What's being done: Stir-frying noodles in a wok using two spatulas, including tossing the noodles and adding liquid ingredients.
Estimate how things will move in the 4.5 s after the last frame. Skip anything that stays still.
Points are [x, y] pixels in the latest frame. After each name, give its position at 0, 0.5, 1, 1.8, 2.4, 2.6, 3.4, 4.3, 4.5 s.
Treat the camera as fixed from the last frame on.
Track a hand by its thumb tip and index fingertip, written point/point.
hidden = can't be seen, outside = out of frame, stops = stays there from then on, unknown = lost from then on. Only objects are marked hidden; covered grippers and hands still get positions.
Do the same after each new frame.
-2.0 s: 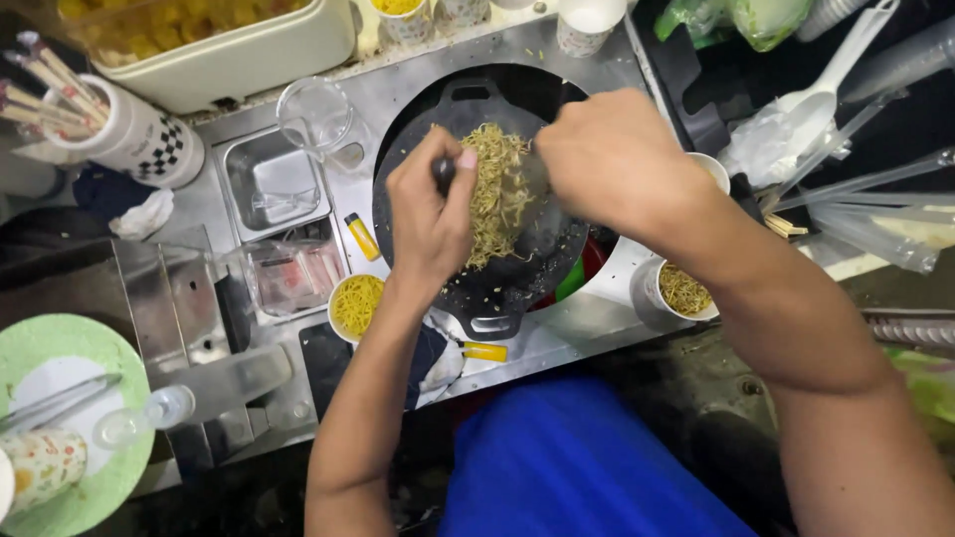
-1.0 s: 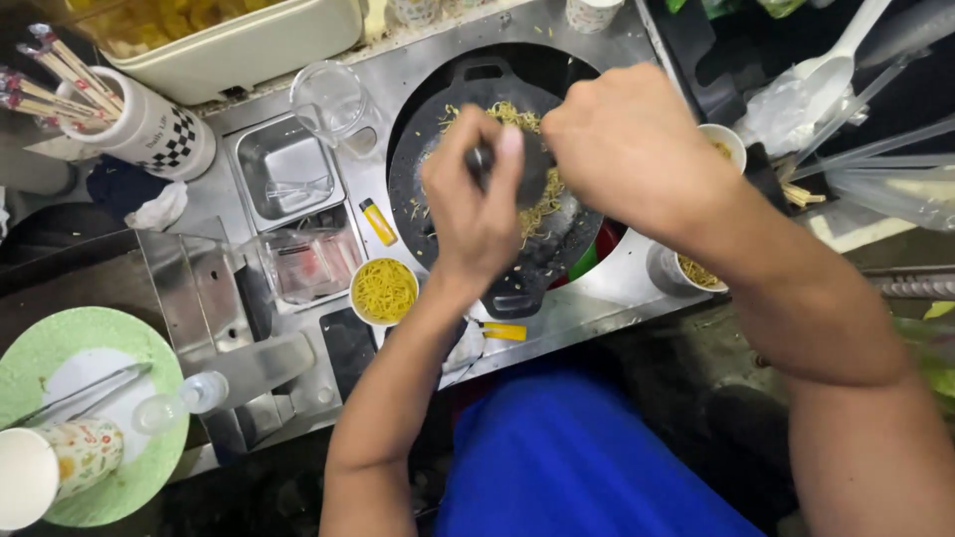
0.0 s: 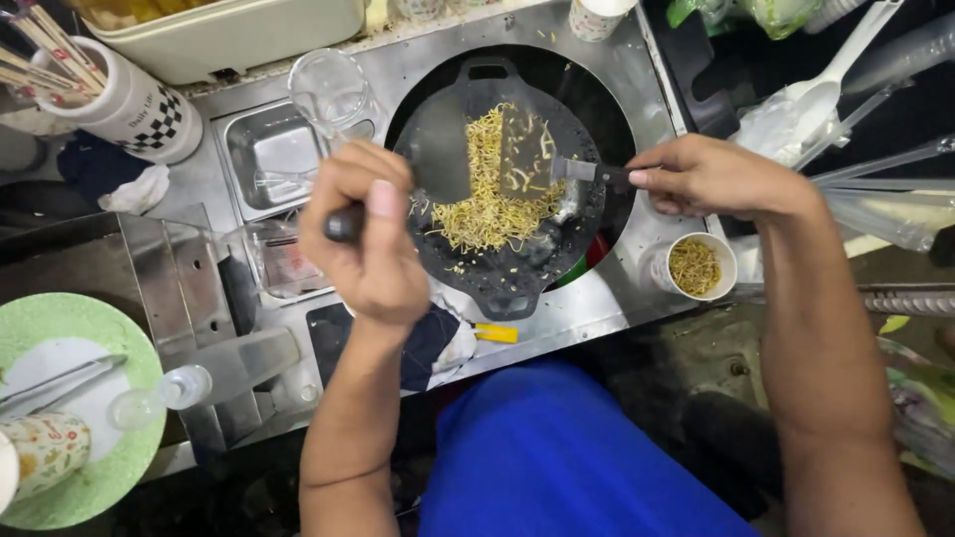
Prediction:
metal spatula with dark rounded handle: [366, 213] [505, 165] [405, 170] [476, 140] [444, 126] [443, 120] [454, 194] [515, 151] [501, 150]
shiny metal spatula with black handle: [579, 172] [588, 172] [635, 180] [587, 159] [549, 142] [565, 158] [592, 171] [550, 165] [564, 150]
pile of stir-fried noodles: [486, 194] [523, 203] [510, 162] [520, 170] [502, 176] [504, 167] [508, 171] [543, 187] [542, 198]
left hand: [388, 189]/[392, 213] [501, 164]/[493, 202] [393, 124]/[388, 160] [487, 91]/[473, 138] [470, 96]/[462, 133] [472, 101]/[469, 138] [471, 165]/[462, 204] [522, 145]/[514, 179] [509, 124]/[500, 160]
right hand: [629, 181]/[641, 208] [630, 182]/[660, 208] [695, 195]/[691, 180] [636, 134]/[635, 147] [601, 132]/[596, 145] [622, 149]/[614, 156] [645, 174]/[652, 179] [610, 162]/[606, 166] [613, 166]/[618, 187]

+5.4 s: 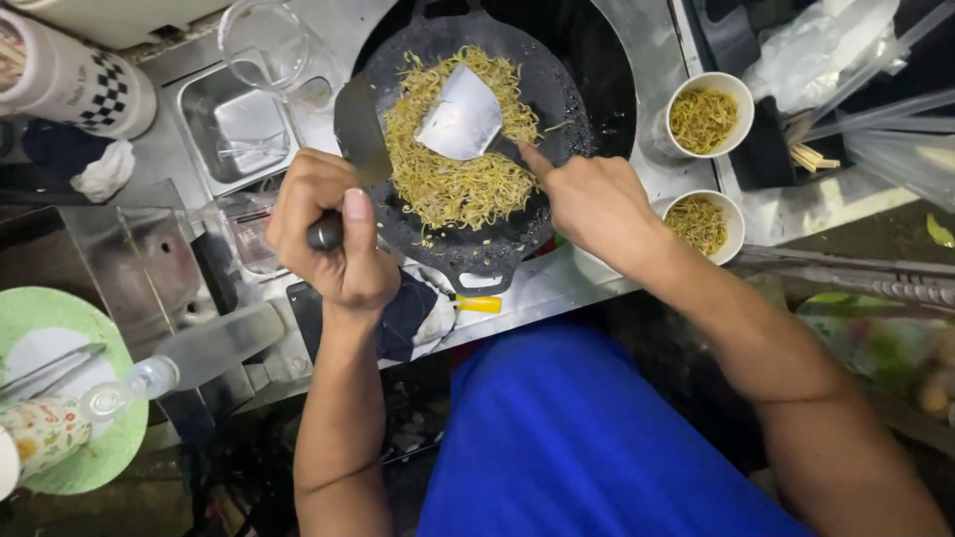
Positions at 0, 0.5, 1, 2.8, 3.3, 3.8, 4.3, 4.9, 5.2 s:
metal spatula with dark rounded handle: [355, 164] [326, 189] [344, 197] [321, 150] [312, 110] [340, 93] [409, 133] [324, 175] [408, 165]
shiny metal spatula with black handle: [504, 145] [504, 137] [528, 202] hidden [512, 96] [542, 155] [511, 131] [543, 149] [555, 175]
pile of stir-fried noodles: [455, 164] [457, 160] [455, 133] [445, 158] [451, 164] [448, 161] [481, 194] [471, 163] [472, 195]
left hand: [352, 192]/[358, 213] [320, 232]/[330, 251] [339, 232]/[352, 251] [333, 134]/[354, 155] [305, 46]/[310, 86] [371, 70]/[361, 107] [416, 102]/[403, 133] [285, 197]/[302, 214] [399, 160]/[405, 185]
right hand: [550, 190]/[529, 157] [554, 177]/[530, 147] [585, 238]/[560, 209] unknown

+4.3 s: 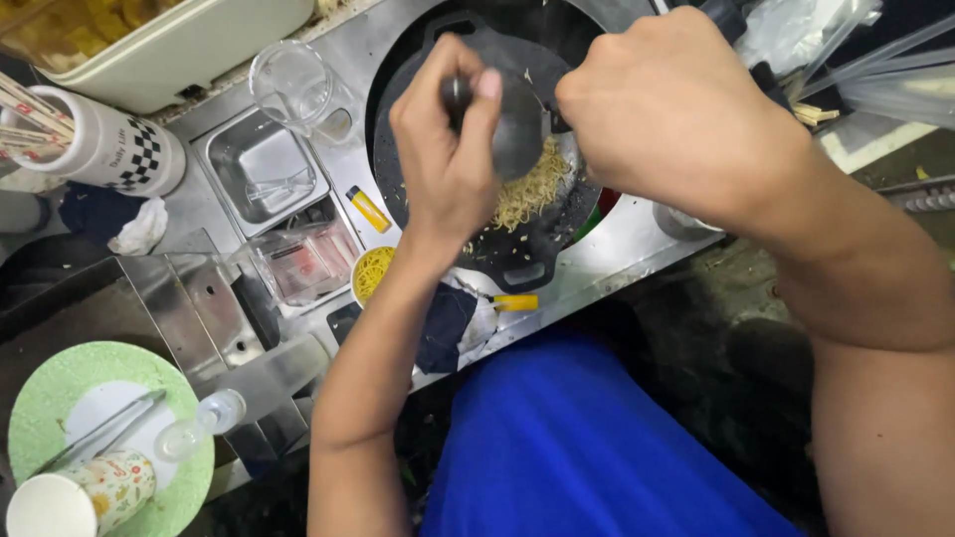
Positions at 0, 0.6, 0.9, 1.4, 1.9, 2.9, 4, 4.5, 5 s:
metal spatula with dark rounded handle: [489, 113] [424, 157] [486, 147] [438, 157] [400, 216] [359, 140] [406, 66] [442, 62] [418, 62]
shiny metal spatula with black handle: [552, 119] [573, 139] [587, 162] [642, 188] [608, 296] [637, 193] [505, 75] [523, 135] [545, 123]
pile of stir-fried noodles: [525, 186] [511, 160] [512, 193] [512, 147] [490, 150] [490, 150] [474, 127] [487, 135] [480, 127]
left hand: [497, 82]/[482, 116] [397, 179]/[401, 201] [480, 141]/[482, 168] [415, 186]/[418, 197] [352, 262]/[353, 272] [345, 93]/[358, 125] [426, 5]/[428, 53] [467, 38]/[460, 84] [440, 42]/[435, 85]
right hand: [605, 128]/[610, 133] [651, 154]/[629, 166] [641, 166]/[665, 189] [729, 235]/[709, 240] [676, 331]/[660, 310] [712, 241]/[668, 190] [545, 13]/[568, 33] [555, 101]/[573, 122] [597, 117]/[607, 132]

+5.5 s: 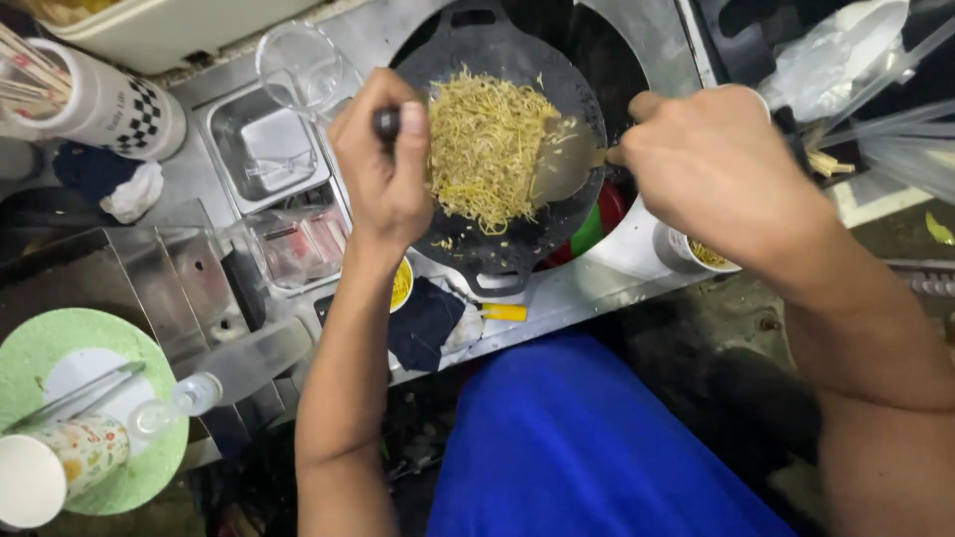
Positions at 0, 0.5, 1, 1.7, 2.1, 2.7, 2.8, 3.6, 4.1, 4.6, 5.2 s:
metal spatula with dark rounded handle: [391, 130] [442, 155] [365, 186] [392, 93] [437, 84] [430, 55] [456, 77] [435, 78] [450, 81] [429, 91] [441, 177]
shiny metal spatula with black handle: [597, 157] [535, 145] [628, 89] [538, 110] [523, 156] [573, 230] [543, 201] [512, 138] [541, 153] [545, 172] [579, 168]
pile of stir-fried noodles: [483, 149] [506, 186] [470, 159] [484, 169] [494, 164] [487, 156] [489, 159] [482, 169] [496, 158] [491, 150] [495, 149]
left hand: [415, 106]/[419, 135] [436, 179]/[450, 192] [338, 142]/[355, 175] [409, 46]/[419, 86] [470, 52]/[451, 97] [461, 32]/[437, 77] [486, 56]/[464, 96] [457, 47]/[445, 95] [487, 57]/[462, 97] [463, 83]/[447, 117] [468, 158]/[461, 189]
right hand: [665, 161]/[649, 187] [582, 146]/[583, 167] [724, 74]/[649, 63] [591, 101]/[616, 112] [564, 159]/[573, 171] [618, 263]/[587, 242] [580, 227]/[568, 218] [550, 108]/[553, 122] [592, 149]/[597, 163] [598, 159]/[602, 171] [645, 186]/[643, 197]

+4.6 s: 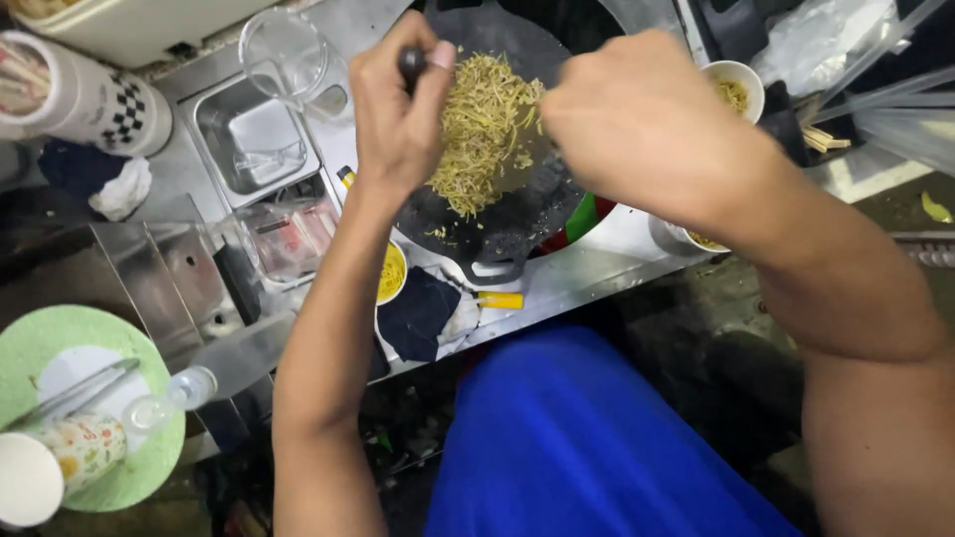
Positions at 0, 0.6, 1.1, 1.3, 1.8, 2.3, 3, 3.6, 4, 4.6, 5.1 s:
metal spatula with dark rounded handle: [413, 70] [429, 158] [399, 191] [388, 174] [455, 149] [342, 186] [377, 230] [388, 218] [386, 210] [368, 197] [367, 195]
shiny metal spatula with black handle: [537, 152] [572, 147] [605, 159] [582, 154] [526, 128] [493, 151] [492, 137] [532, 147] [530, 147] [554, 198] [525, 222]
pile of stir-fried noodles: [480, 131] [480, 131] [477, 147] [465, 152] [512, 167] [499, 140] [496, 156] [488, 151] [488, 142] [475, 123] [483, 121]
left hand: [448, 60]/[434, 97] [456, 137]/[450, 171] [393, 169]/[404, 194] [376, 138]/[380, 177] [442, 127]/[445, 156] [311, 200]/[320, 227] [344, 271]/[351, 284] [355, 256]/[363, 273] [351, 243]/[358, 263] [332, 235]/[338, 255] [329, 235]/[337, 253]
right hand: [591, 136]/[596, 149] [640, 163]/[638, 174] [656, 157]/[630, 156] [641, 147]/[604, 155] [579, 126]/[578, 142] [566, 188]/[511, 148] [541, 169]/[518, 143] [575, 191]/[552, 165] [574, 194]/[554, 165] [595, 249]/[573, 217] [577, 272]/[549, 238]

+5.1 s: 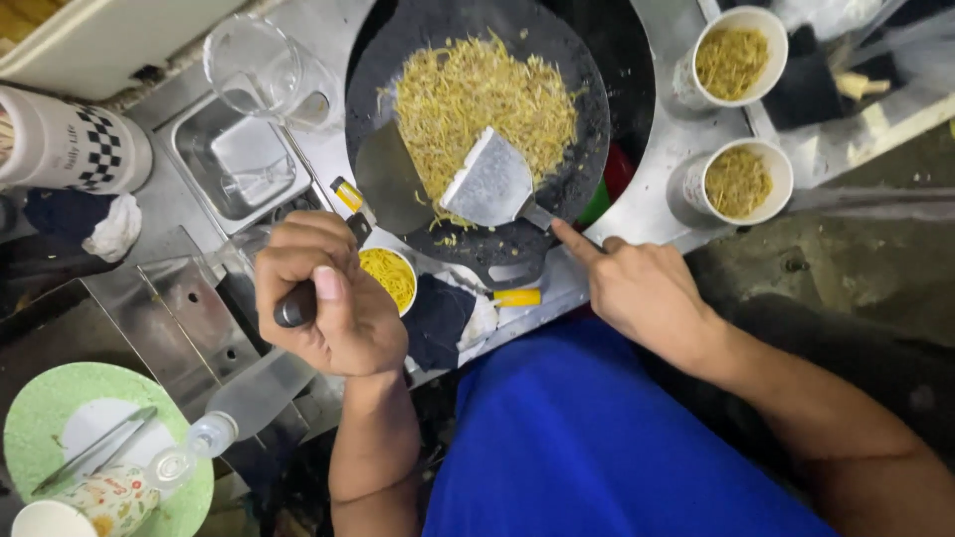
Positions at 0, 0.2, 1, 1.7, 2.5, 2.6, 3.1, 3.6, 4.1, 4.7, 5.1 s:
metal spatula with dark rounded handle: [363, 222] [355, 227] [364, 244] [473, 231] [379, 201] [387, 205] [370, 193] [407, 167] [425, 136] [422, 121] [402, 50]
shiny metal spatula with black handle: [534, 213] [535, 211] [496, 195] [556, 145] [591, 131] [579, 138] [602, 85] [584, 85] [563, 103] [543, 122] [642, 184]
pile of stir-fried noodles: [480, 119] [479, 118] [496, 115] [532, 157] [532, 157] [532, 157] [532, 157] [506, 133] [582, 188] [526, 155] [520, 143]
left hand: [327, 274]/[339, 288] [319, 281]/[334, 293] [332, 309]/[345, 320] [467, 332]/[479, 313] [351, 196]/[372, 216] [355, 192]/[374, 212] [331, 168]/[345, 193] [395, 127]/[408, 157] [436, 80]/[434, 132] [443, 73]/[441, 116] [436, 26]/[419, 68]
right hand: [596, 262]/[562, 227] [601, 262]/[564, 226] [570, 249]/[521, 200] [629, 146]/[601, 150] [646, 155]/[631, 118] [625, 159]/[613, 126] [657, 45]/[650, 51] [639, 30]/[638, 39] [537, 78]/[561, 86] [537, 86]/[554, 93] [704, 171]/[734, 171]

